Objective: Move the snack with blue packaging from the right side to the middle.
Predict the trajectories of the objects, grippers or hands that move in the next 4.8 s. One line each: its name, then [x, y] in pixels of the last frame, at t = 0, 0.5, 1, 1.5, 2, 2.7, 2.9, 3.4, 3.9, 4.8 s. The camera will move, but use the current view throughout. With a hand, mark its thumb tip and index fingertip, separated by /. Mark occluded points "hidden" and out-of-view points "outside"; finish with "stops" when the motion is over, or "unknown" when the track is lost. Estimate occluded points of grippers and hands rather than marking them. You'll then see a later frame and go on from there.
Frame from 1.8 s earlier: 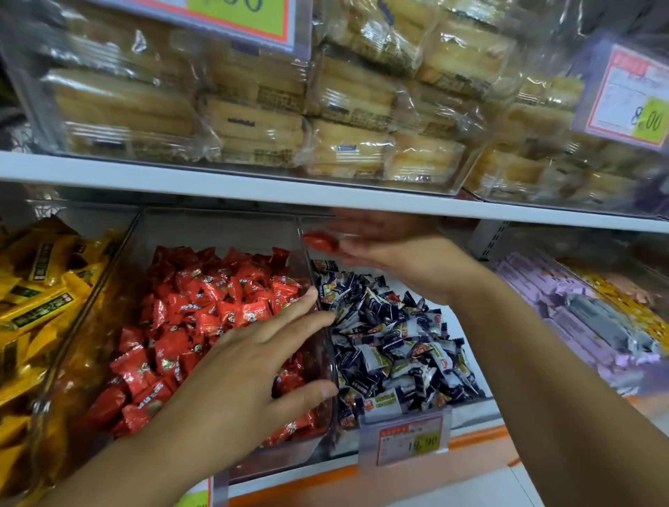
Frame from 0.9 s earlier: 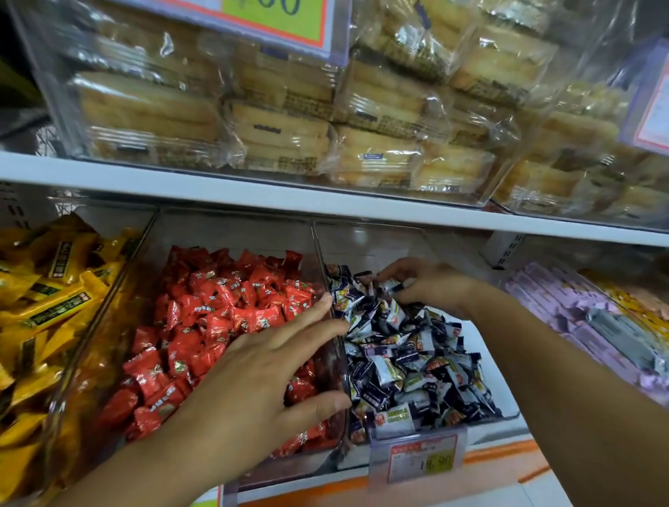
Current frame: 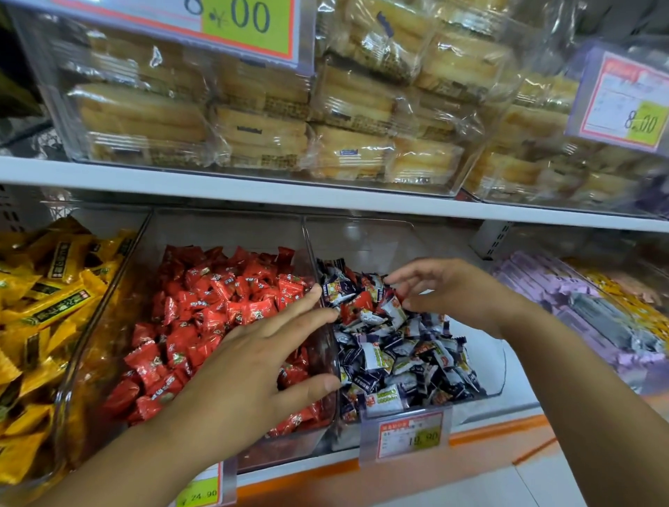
red wrapped candy: [363, 301] [390, 276] [364, 281] hidden hidden hidden hidden hidden hidden hidden
red wrapped candy: [348, 313] [348, 313] [349, 297] hidden hidden hidden hidden hidden hidden hidden
left hand: [344, 394]/[347, 303] [342, 392]/[348, 302] [343, 391]/[353, 305] [341, 395]/[351, 306] [346, 389]/[350, 303] [342, 401]/[349, 306] [345, 398]/[350, 305] [343, 388]/[351, 309] [336, 388]/[345, 308] [335, 360]/[343, 315]
right hand: [401, 306]/[384, 283] [389, 287]/[394, 277] [356, 300]/[360, 280] [387, 263]/[377, 258] [361, 281]/[354, 270] [328, 258]/[327, 263] [320, 326]/[309, 287] [334, 281]/[332, 262] [340, 275]/[331, 275] [359, 303]/[354, 285]

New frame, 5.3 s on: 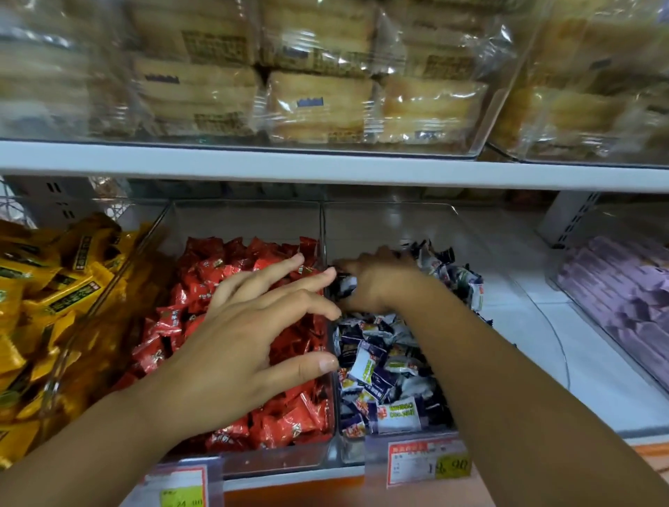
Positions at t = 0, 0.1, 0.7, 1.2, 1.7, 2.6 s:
right hand: [335, 306]/[336, 266] [356, 302]/[357, 276] [334, 300]/[338, 281] [391, 285]/[374, 273] [342, 330]/[340, 308] [353, 353]/[336, 313]

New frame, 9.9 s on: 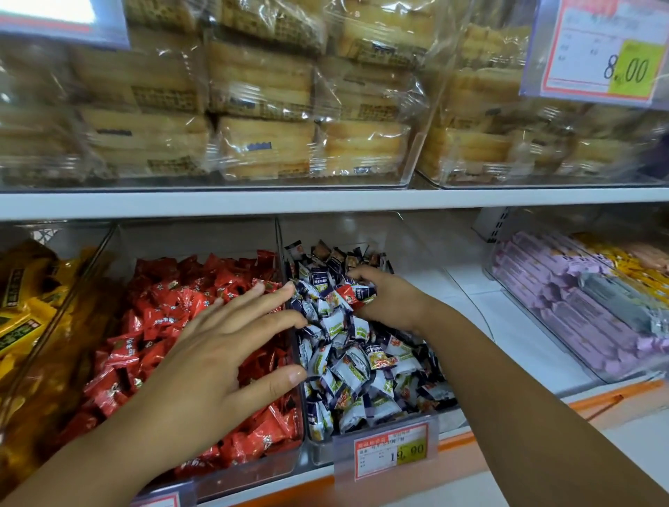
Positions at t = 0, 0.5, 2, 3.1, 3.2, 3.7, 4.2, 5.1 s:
red wrapped candy: [348, 295] [330, 356] [330, 356] [330, 356] [330, 356] [330, 356] [330, 356] [351, 304]
red wrapped candy: hidden hidden hidden [364, 286] [364, 286] [364, 286] [369, 280] [380, 296]
left hand: [303, 378]/[314, 313] [300, 379]/[315, 313] [302, 375]/[315, 313] [302, 370]/[308, 314] [302, 368]/[309, 311] [298, 382]/[315, 315] [296, 382]/[316, 316] [283, 389]/[299, 308]
right hand: [350, 311]/[343, 273] [337, 277]/[325, 243] [364, 287]/[356, 270] [372, 328]/[364, 292] [373, 323]/[364, 286] [383, 314]/[357, 271] [369, 286]/[358, 262] [348, 317]/[356, 312]

